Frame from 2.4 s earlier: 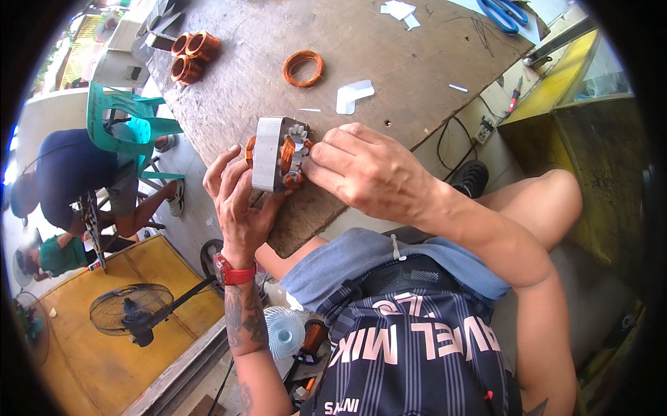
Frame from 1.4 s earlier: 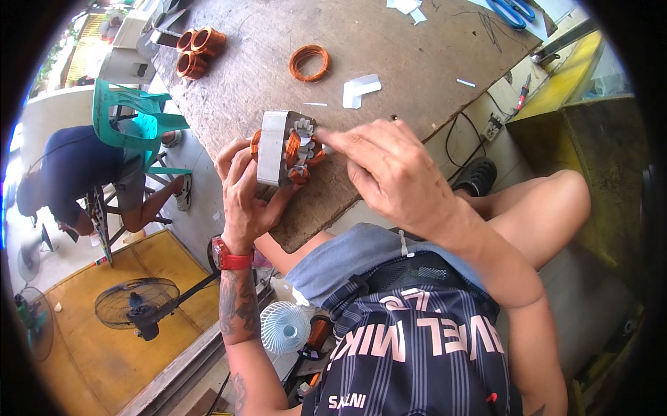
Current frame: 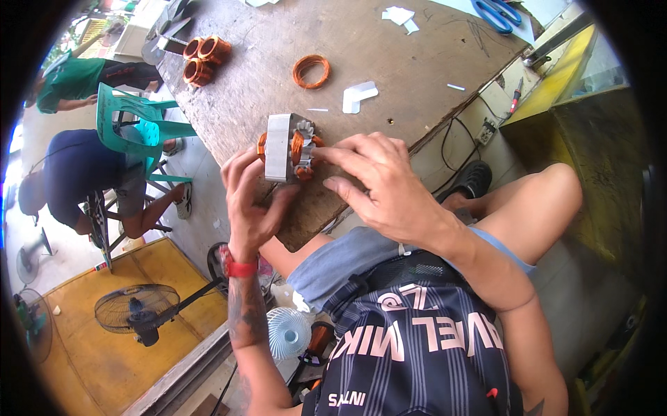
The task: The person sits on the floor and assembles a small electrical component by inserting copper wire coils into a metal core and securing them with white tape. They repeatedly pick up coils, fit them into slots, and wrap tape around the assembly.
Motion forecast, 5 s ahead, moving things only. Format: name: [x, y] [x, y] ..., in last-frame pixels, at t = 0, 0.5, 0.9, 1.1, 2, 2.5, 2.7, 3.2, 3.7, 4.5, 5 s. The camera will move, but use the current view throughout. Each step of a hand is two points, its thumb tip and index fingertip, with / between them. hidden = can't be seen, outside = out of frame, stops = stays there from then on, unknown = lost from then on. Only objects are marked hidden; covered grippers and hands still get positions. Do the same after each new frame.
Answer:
small folded white insulation piece: hidden [308, 246] [342, 123] hidden hidden hidden hidden hidden hidden hidden hidden
left hand: [286, 183]/[271, 159] [304, 251]/[293, 240] [257, 163]/[246, 147] [276, 145]/[278, 124] [272, 152]/[265, 127] [289, 152]/[277, 122] stops
right hand: [335, 184]/[323, 155] [328, 251]/[309, 239] [346, 136]/[347, 124] [321, 142]/[325, 129] [307, 140]/[321, 130] [309, 142]/[319, 126] [304, 140]/[314, 126] [323, 148]/[322, 125] [318, 143]/[318, 125] [318, 145]/[315, 124] [320, 147]/[314, 129]

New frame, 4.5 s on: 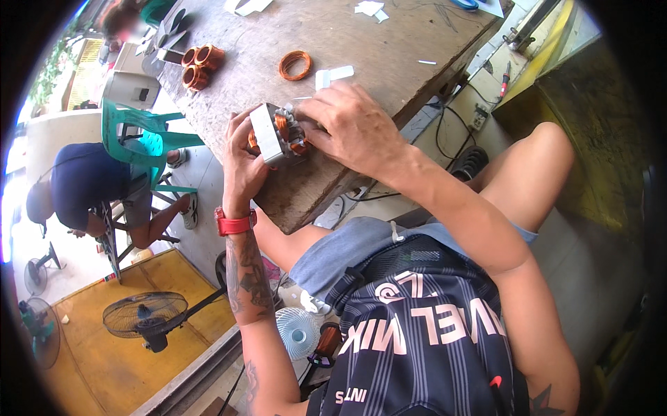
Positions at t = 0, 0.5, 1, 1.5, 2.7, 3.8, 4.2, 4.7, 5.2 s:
metal stator core with copper windings: [274, 133] [274, 133] [275, 133] [277, 131] [258, 122] [268, 146] stops
copper wire coil: [295, 66] [295, 66] [295, 66] [295, 66] [295, 66] [295, 66] [295, 66] [295, 66] [334, 85]
bunch of white insulation strips: [331, 77] [331, 77] [331, 77] [331, 77] [331, 77] [321, 91] [311, 181] [276, 200] hidden
left hand: [284, 144]/[270, 115] [284, 144]/[270, 115] [284, 142]/[271, 116] [257, 133]/[248, 103] [290, 128]/[226, 80] [260, 172]/[268, 168] [308, 211]/[281, 192] [278, 210]/[258, 197] [254, 159]/[249, 149]
right hand: [305, 130]/[301, 111] [307, 133]/[300, 116] [329, 140]/[306, 124] [320, 143]/[304, 110] [303, 150]/[317, 105] [327, 82]/[328, 73] [319, 170]/[318, 158] [337, 82]/[319, 66] [348, 89]/[329, 79]

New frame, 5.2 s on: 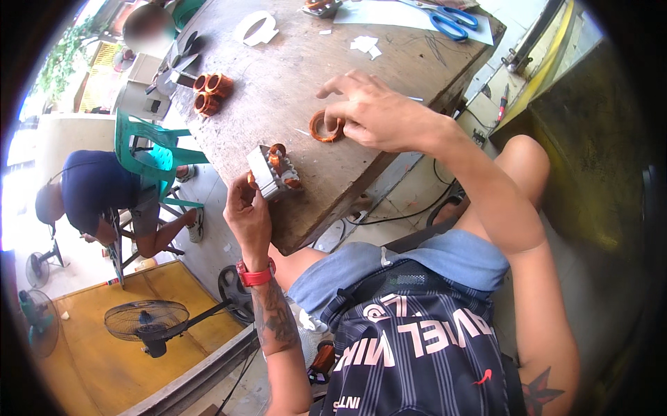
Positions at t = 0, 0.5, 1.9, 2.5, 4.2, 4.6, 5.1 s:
metal stator core with copper windings: [271, 172] [271, 172] hidden [259, 187] stops
copper wire coil: [326, 126] [329, 126] [316, 178] [296, 167] [270, 178] [286, 201] [322, 212]
left hand: [258, 184]/[253, 175] [261, 198]/[255, 182] [287, 170]/[292, 141] [305, 180]/[306, 164] [306, 185]/[282, 169] [339, 193]/[321, 166] [378, 223]/[359, 195]
right hand: [343, 124]/[326, 114] [350, 125]/[337, 110] [340, 154]/[328, 137] [326, 138]/[322, 126] [320, 146]/[322, 124] [341, 152]/[338, 138] [355, 180]/[364, 161]

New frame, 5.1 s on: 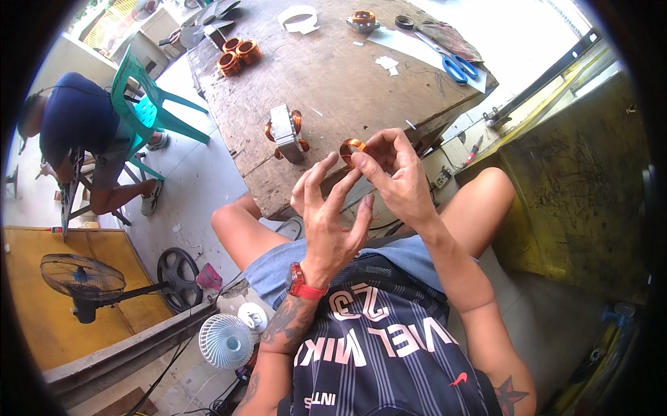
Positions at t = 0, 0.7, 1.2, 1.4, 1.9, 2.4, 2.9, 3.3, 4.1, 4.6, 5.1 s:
copper wire coil: [353, 153] [358, 156] [350, 157] [345, 170] [345, 183] [342, 187] [341, 190] [341, 194] [342, 173] [342, 150] [335, 139]
left hand: [366, 201]/[358, 171] [347, 159]/[356, 134] [332, 188]/[321, 179] [332, 189]/[324, 175] [332, 195]/[325, 184] [333, 191]/[321, 172] [327, 192]/[326, 171] [312, 192]/[320, 170] [320, 190]/[318, 154] [319, 148]/[345, 125] [317, 137]/[333, 113]
right hand: [359, 157]/[367, 146] [367, 148]/[363, 138] [365, 151]/[359, 143] [362, 165]/[354, 157] [355, 171]/[352, 159] [347, 199]/[347, 167] [356, 179]/[344, 166] [362, 179]/[346, 170] [354, 167]/[349, 152] [347, 148]/[349, 132] [342, 181]/[361, 138]

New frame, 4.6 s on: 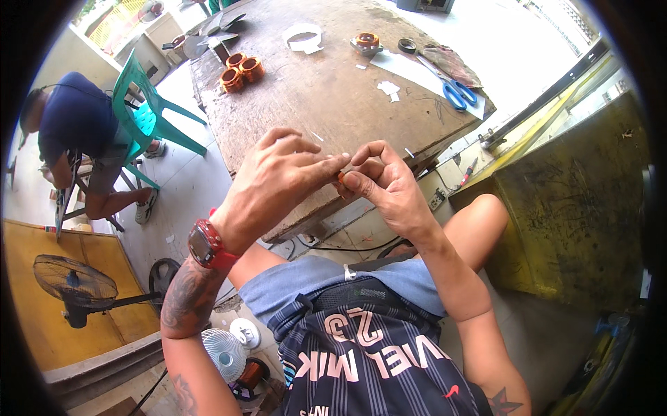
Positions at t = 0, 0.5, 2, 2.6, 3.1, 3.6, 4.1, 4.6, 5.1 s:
copper wire coil: [343, 180] [336, 168] [329, 149] [324, 163] [334, 158] [326, 168] [328, 172] [353, 151] [324, 158]
left hand: [321, 177]/[347, 155] [318, 164]/[335, 142] [326, 188]/[327, 164] [324, 181]/[300, 169] [308, 170]/[307, 139] [309, 169]/[316, 151] [311, 167]/[313, 153] [350, 195]/[306, 152] [257, 199]/[260, 188]
right hand: [349, 178]/[350, 162] [341, 209]/[361, 167] [340, 161]/[323, 155] [336, 188]/[329, 173] [337, 181]/[332, 166] [334, 190]/[322, 176] [334, 192]/[325, 177] [358, 166]/[345, 158] [336, 175]/[326, 165]

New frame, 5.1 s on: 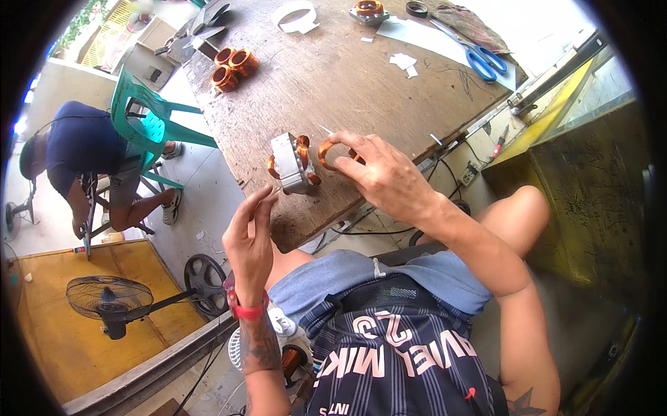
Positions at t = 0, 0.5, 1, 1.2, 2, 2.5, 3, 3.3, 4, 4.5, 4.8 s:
copper wire coil: [338, 154] [334, 160] [321, 160] [320, 161] [312, 165] [307, 164] [303, 164] [300, 165] hidden hidden hidden
left hand: [270, 208]/[271, 195] [263, 194]/[268, 177] [264, 181]/[272, 172] [273, 182]/[277, 177] [271, 189]/[274, 177] [269, 194]/[281, 172] [270, 192]/[278, 171] [262, 201]/[270, 176] [271, 181]/[268, 166] [282, 180]/[286, 159] [281, 178]/[286, 160]
right hand: [353, 171]/[340, 161] [349, 175]/[340, 168] [339, 174]/[328, 168] [337, 175]/[327, 170] [333, 176]/[324, 168] [330, 177]/[321, 164] [314, 176]/[313, 167] [318, 177]/[311, 166] [312, 168]/[311, 154] stops

